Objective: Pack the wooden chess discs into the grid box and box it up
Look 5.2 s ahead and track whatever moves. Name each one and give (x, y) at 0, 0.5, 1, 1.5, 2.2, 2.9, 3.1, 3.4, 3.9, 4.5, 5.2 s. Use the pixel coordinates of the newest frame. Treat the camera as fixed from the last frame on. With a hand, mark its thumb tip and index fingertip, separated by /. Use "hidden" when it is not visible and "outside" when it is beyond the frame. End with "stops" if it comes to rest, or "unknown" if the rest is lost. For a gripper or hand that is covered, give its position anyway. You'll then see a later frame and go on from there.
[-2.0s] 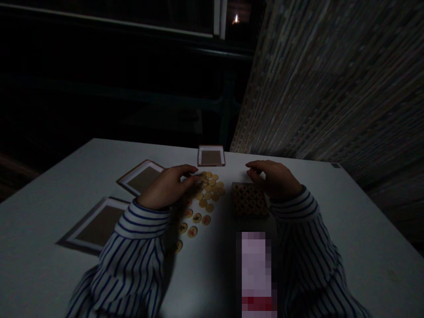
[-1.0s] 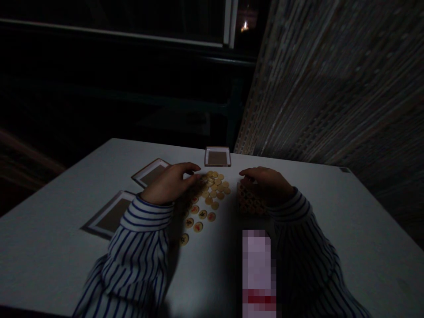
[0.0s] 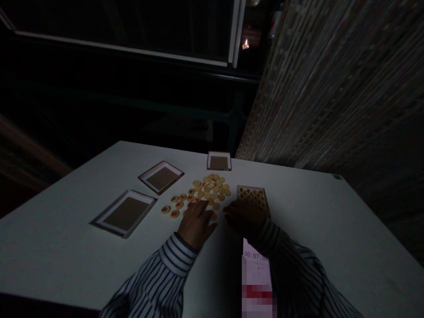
round wooden chess disc with red character: (213, 216) (213, 216) (214, 212) (214, 208) (227, 201) (241, 196) hidden hidden hidden hidden hidden
left hand: (213, 224)/(213, 214) (214, 220)/(212, 213) (214, 214)/(214, 210) (216, 211)/(217, 203) (229, 205)/(228, 198) (243, 197)/(243, 192) (242, 201)/(241, 197) (242, 203)/(240, 200) (246, 206)/(245, 206) (243, 205)/(241, 200) (243, 203)/(241, 199)
right hand: (227, 216)/(225, 214) (226, 216)/(224, 214) (228, 215)/(224, 212) (234, 207)/(232, 205) (249, 194)/(246, 190) (259, 189)/(254, 186) (257, 190)/(254, 189) (252, 196)/(251, 195) (248, 198)/(246, 198) (246, 199)/(243, 199) (247, 197)/(242, 196)

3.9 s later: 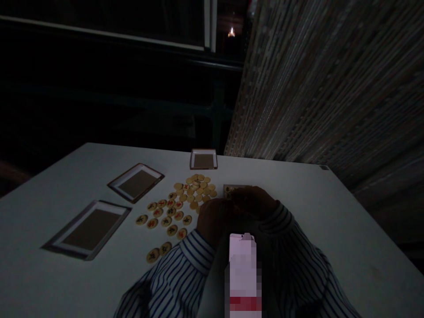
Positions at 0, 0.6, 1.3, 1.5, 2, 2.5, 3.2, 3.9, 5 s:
left hand: (231, 209)/(231, 209) (229, 208)/(226, 202) (227, 207)/(226, 202) (227, 207)/(226, 201) (224, 203)/(226, 199) (224, 202)/(227, 197) (224, 203)/(228, 199) (224, 206)/(227, 202) (224, 209)/(228, 203)

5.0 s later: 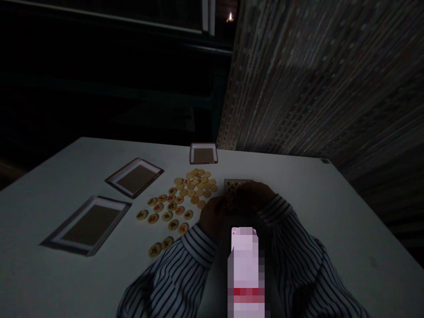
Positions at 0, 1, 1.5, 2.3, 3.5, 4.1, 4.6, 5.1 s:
right hand: (238, 196)/(240, 196) (238, 199)/(240, 198) (240, 198)/(241, 197) (236, 206)/(234, 206) (245, 206)/(248, 203) (246, 205)/(248, 203) (243, 198)/(244, 196) (239, 200)/(241, 198)

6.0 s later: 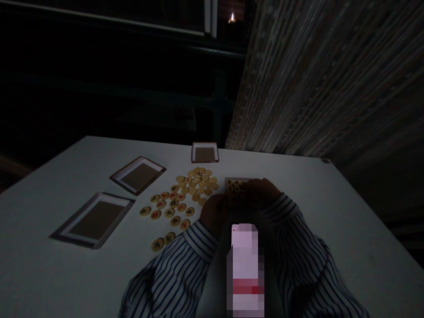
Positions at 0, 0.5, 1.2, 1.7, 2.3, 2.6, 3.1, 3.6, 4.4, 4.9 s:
round wooden chess disc with red character: (185, 224) (185, 224) (185, 224) (185, 224) (185, 224) (185, 224) (185, 225) (191, 217) (217, 199) (231, 191)
left hand: (225, 201)/(229, 198) (218, 198)/(222, 191) (176, 195)/(175, 186) (174, 224)/(173, 213) (186, 231)/(183, 219) (187, 230)/(184, 219) (186, 228)/(184, 219) (192, 220)/(192, 212) (218, 202)/(218, 195) (231, 193)/(230, 185)
right hand: (243, 196)/(244, 192) (247, 189)/(245, 186) (242, 191)/(239, 188) (227, 202)/(223, 198) (202, 218)/(201, 215) (205, 218)/(203, 215) (209, 215)/(207, 212) (225, 205)/(224, 203) (248, 190)/(244, 186) (253, 185)/(249, 183)

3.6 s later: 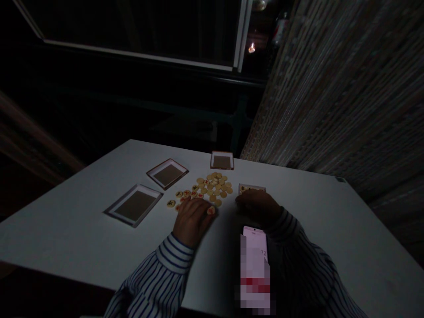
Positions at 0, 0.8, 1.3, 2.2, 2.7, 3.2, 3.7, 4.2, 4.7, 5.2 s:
round wooden chess disc with red character: (211, 211) (234, 198) (246, 193) hidden hidden hidden hidden hidden hidden hidden
left hand: (212, 214)/(212, 207) (234, 201)/(235, 195) (246, 195)/(246, 189) (250, 199)/(250, 195) (251, 199)/(251, 198) (250, 198)/(248, 195) (246, 194)/(246, 193) (248, 196)/(247, 194) (246, 194)/(244, 191) (248, 192)/(248, 190)
right hand: (240, 205)/(238, 204) (261, 194)/(257, 191) (266, 190)/(262, 188) (257, 197)/(253, 195) (254, 198)/(250, 198) (254, 199)/(250, 199) (253, 197)/(249, 192) (254, 196)/(249, 195) (253, 196)/(249, 193) (249, 196)/(246, 189)

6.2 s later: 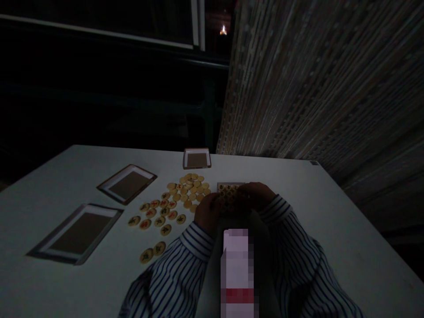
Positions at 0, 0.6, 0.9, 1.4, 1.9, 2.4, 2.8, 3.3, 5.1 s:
left hand: (220, 200)/(221, 195) (220, 201)/(222, 196) (221, 200)/(221, 196) (220, 201)/(221, 197) (221, 201)/(222, 197) (221, 201)/(221, 197) (221, 200)/(222, 197) (222, 200)/(222, 198) (219, 215)/(221, 208)
right hand: (242, 200)/(239, 195) (239, 203)/(239, 200) (239, 203)/(240, 201) (239, 206)/(240, 201) (239, 205)/(241, 203) (239, 205)/(241, 202) (242, 202)/(241, 198) (233, 204)/(234, 201) (252, 208)/(245, 200)

